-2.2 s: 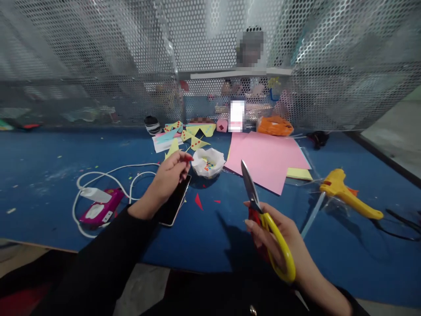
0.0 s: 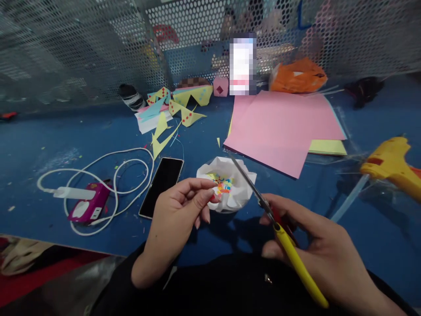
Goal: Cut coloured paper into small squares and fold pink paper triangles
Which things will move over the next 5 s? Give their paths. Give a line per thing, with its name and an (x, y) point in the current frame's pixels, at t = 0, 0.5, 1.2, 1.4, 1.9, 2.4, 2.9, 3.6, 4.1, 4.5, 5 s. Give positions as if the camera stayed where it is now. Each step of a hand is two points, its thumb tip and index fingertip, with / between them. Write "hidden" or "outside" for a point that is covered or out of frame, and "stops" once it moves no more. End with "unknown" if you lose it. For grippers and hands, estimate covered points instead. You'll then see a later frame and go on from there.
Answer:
yellow and red handled scissors: (274, 223) (273, 223) (261, 238) (271, 228) (260, 241) (270, 223) (277, 247) (271, 244) (272, 241) (274, 242) (269, 245)
small red paper strip: (213, 198) (244, 235) (243, 241) (242, 237) (241, 240) (235, 221) (219, 191) stops
left hand: (215, 187)/(215, 186) (242, 222)/(232, 200) (240, 245)/(240, 201) (241, 240)/(231, 196) (240, 241)/(234, 200) (236, 225)/(236, 230) (216, 193)/(219, 194) (219, 192)/(221, 198) (222, 192)/(221, 199) (217, 190)/(218, 193) (217, 192)/(219, 199)
right hand: (255, 240)/(258, 202) (247, 242)/(254, 201) (252, 242)/(247, 211) (251, 240)/(249, 209) (248, 245)/(244, 213) (252, 239)/(249, 204) (259, 263)/(255, 219) (257, 251)/(248, 214) (257, 248)/(249, 221) (255, 259)/(252, 217) (253, 256)/(249, 215)

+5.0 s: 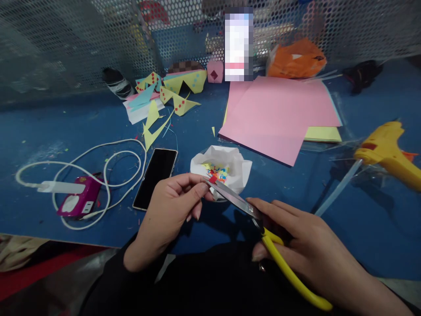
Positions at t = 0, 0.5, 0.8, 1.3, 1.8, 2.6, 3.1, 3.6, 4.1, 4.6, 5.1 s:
right hand: (247, 242)/(243, 204) (249, 240)/(242, 204) (252, 236)/(244, 203) (249, 237)/(245, 208) (245, 247)/(244, 201) (249, 238)/(241, 203) (254, 229)/(242, 206) (244, 263)/(245, 203) (245, 248)/(242, 204) (247, 244)/(240, 206) (248, 243)/(241, 206)

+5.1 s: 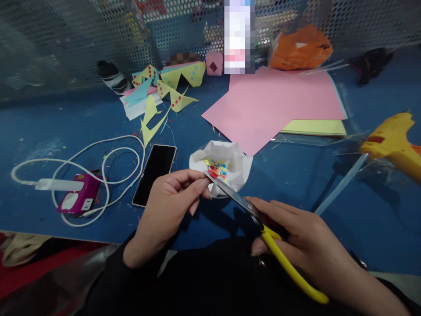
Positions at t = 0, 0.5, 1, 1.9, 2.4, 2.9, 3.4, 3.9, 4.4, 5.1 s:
small red paper strip: (212, 175) (211, 176) (208, 174) (212, 174) (210, 176) (211, 175) (205, 171) (203, 170) (210, 174) (208, 176)
left hand: (211, 177)/(212, 182) (210, 176)/(212, 181) (206, 173)/(208, 178) (210, 176)/(209, 182) (211, 176)/(211, 179) (211, 175)/(211, 180) (205, 171)/(207, 177) (202, 171)/(206, 174) (207, 176)/(210, 181) (205, 171)/(211, 182)
right hand: (248, 240)/(241, 203) (250, 233)/(243, 210) (245, 266)/(245, 202) (247, 236)/(239, 201) (251, 233)/(242, 202) (253, 229)/(242, 207) (245, 258)/(243, 203) (245, 266)/(244, 201) (245, 243)/(241, 201) (250, 233)/(242, 199)

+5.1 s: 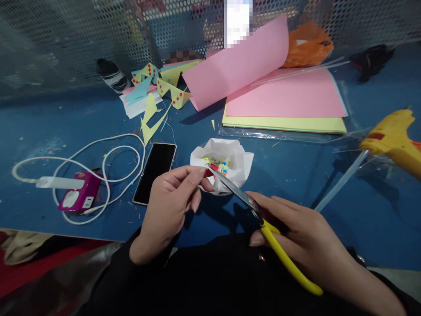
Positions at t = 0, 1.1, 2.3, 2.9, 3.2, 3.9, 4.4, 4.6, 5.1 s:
yellow and red handled scissors: (262, 224) (263, 224) (261, 225) (266, 217) (267, 216) (274, 218) (281, 212) (279, 216) (278, 219)
small red paper strip: (209, 173) (204, 167) (206, 174) (210, 172) (208, 173) (190, 174) hidden hidden hidden
left hand: (205, 168)/(211, 179) (203, 168)/(205, 170) (205, 169)/(210, 177) (206, 171)/(210, 178) (205, 171)/(209, 177) (185, 172)/(191, 176) (180, 184)/(183, 185) (183, 179)/(184, 180) (183, 173)/(183, 172)
right hand: (250, 229)/(242, 196) (245, 248)/(243, 199) (251, 228)/(240, 201) (251, 226)/(244, 206) (248, 227)/(243, 202) (255, 230)/(248, 195) (262, 218)/(257, 189) (258, 221)/(254, 191) (256, 224)/(252, 195)

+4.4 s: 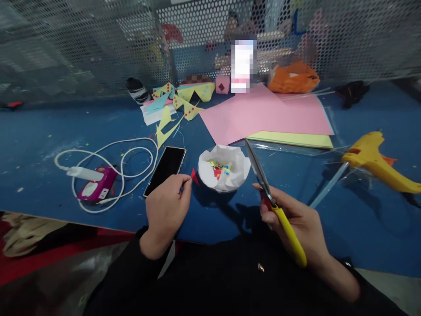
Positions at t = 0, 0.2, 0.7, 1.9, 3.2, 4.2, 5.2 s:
yellow and red handled scissors: (274, 205) (272, 209) (271, 210) (266, 212) (261, 218) (260, 209) (247, 200)
tissue-lined bowl of paper bits: (224, 169) (224, 169) (224, 169) (246, 162) (248, 159) stops
red paper triangle: (195, 176) (195, 176) (195, 176) (195, 176) (195, 172) (203, 183) (226, 205)
left hand: (189, 180)/(191, 182) (191, 176)/(192, 179) (192, 172)/(191, 172) (231, 182)/(222, 156) (189, 174)/(189, 177) (210, 185)/(203, 178) (227, 204)/(225, 206)
right hand: (257, 210)/(255, 187) (254, 213)/(252, 188) (253, 214)/(250, 191) (250, 217)/(247, 193) (246, 225)/(246, 196) (245, 214)/(244, 193) (229, 214)/(230, 188)

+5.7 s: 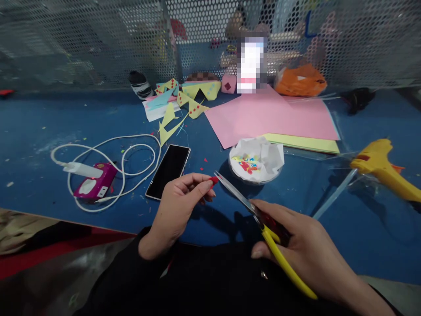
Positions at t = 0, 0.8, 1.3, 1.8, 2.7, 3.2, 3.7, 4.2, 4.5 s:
yellow and red handled scissors: (263, 228) (259, 226) (259, 228) (258, 225) (269, 200) (252, 203) (258, 198) (254, 197) (256, 210)
red paper triangle: (214, 180) (209, 175) (206, 169) (217, 174) (227, 202) (226, 217) (225, 203) (226, 198) (212, 186)
left hand: (213, 181)/(215, 183) (210, 175)/(210, 177) (204, 172)/(205, 174) (215, 177)/(215, 178) (225, 198)/(222, 185) (224, 204)/(227, 192) (235, 207)/(229, 209) (232, 201)/(227, 206) (218, 186)/(213, 190)
right hand: (245, 246)/(247, 209) (246, 235)/(248, 200) (247, 239)/(247, 203) (246, 231)/(244, 199) (244, 211)/(244, 187) (232, 217)/(230, 195) (234, 206)/(237, 184) (234, 203)/(235, 183) (235, 223)/(238, 192)

